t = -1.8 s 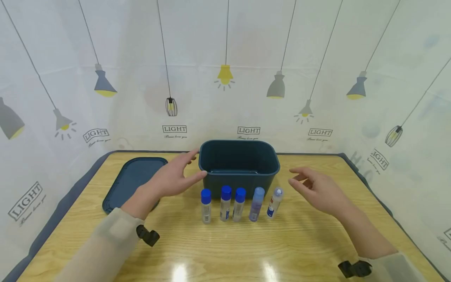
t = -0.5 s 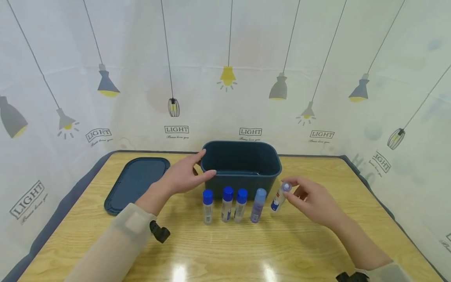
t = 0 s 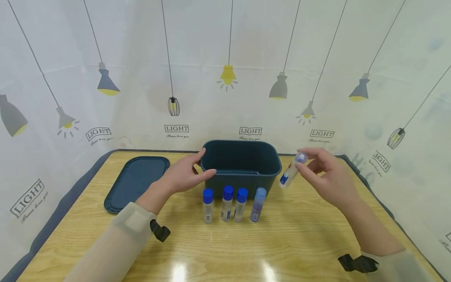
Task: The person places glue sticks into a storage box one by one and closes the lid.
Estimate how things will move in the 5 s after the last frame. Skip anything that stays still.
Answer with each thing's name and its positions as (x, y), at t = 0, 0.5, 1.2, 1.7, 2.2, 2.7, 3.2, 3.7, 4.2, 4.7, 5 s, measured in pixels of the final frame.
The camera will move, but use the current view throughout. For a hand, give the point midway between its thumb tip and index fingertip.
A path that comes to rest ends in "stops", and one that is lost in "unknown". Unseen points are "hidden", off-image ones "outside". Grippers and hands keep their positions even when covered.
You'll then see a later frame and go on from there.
white glue stick with clear cap: (292, 170) (279, 152) (247, 152) (237, 156) (230, 156) (226, 160) stops
right hand: (294, 159) (282, 139) (247, 140) (236, 147) (231, 148) (228, 152) (225, 152) (226, 151) (234, 134) (250, 149) (259, 163)

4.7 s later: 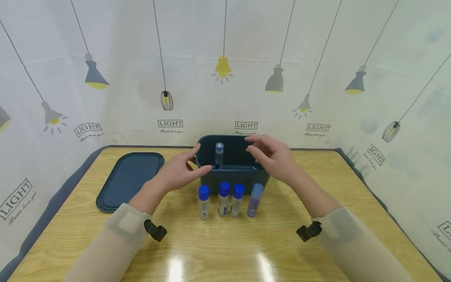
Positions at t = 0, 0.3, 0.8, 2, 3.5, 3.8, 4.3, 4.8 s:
purple glue stick with light blue cap: (254, 201) (254, 201) (254, 201) (254, 200) (254, 144) (249, 148) (245, 151) (240, 153)
right hand: (246, 145) (256, 159) (256, 182) (255, 189) (256, 131) (249, 137) (244, 141) (239, 144)

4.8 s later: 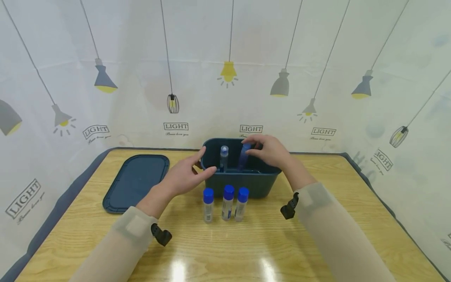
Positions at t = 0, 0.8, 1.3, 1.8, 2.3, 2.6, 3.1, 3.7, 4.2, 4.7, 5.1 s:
right hand: (244, 147) (243, 151) (242, 151) (241, 150) (240, 149) (240, 149) (241, 147) (248, 138) (255, 169) (252, 191) (245, 192)

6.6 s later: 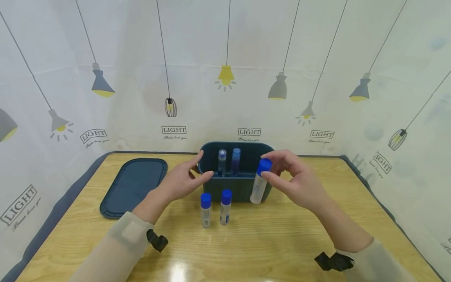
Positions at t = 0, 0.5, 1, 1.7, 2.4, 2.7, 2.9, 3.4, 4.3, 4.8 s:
clear glue stick with blue cap: (261, 181) (263, 150) (255, 156) (249, 161) stops
right hand: (262, 166) (265, 137) (254, 144) (249, 152) (250, 152) (250, 152) (250, 151) (255, 143) (248, 181) (232, 193)

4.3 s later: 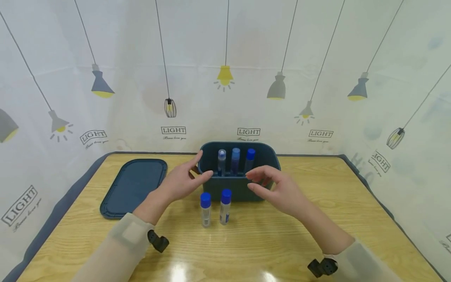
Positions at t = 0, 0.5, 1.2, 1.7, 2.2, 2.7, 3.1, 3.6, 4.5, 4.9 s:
clear glue stick with blue cap: (225, 207) (225, 207) (225, 206) (226, 208) (235, 202) (242, 182) (246, 161) (249, 149) (243, 158) (234, 162)
right hand: (247, 180) (232, 193) (226, 194) (228, 197) (236, 190) (247, 170) (254, 152) (256, 143) (243, 148) (233, 154)

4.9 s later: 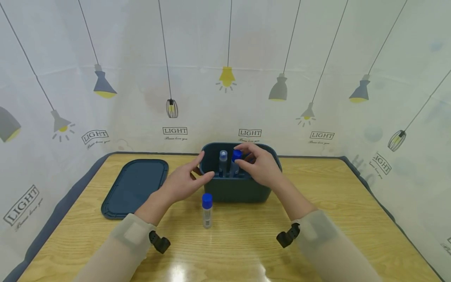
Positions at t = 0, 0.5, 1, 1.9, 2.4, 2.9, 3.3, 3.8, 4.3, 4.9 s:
clear glue stick with blue cap: (235, 163) (225, 164) stops
right hand: (235, 154) (225, 156) (224, 160) (223, 161) (224, 159) (227, 152) (224, 151) (216, 173) (209, 195) (207, 199)

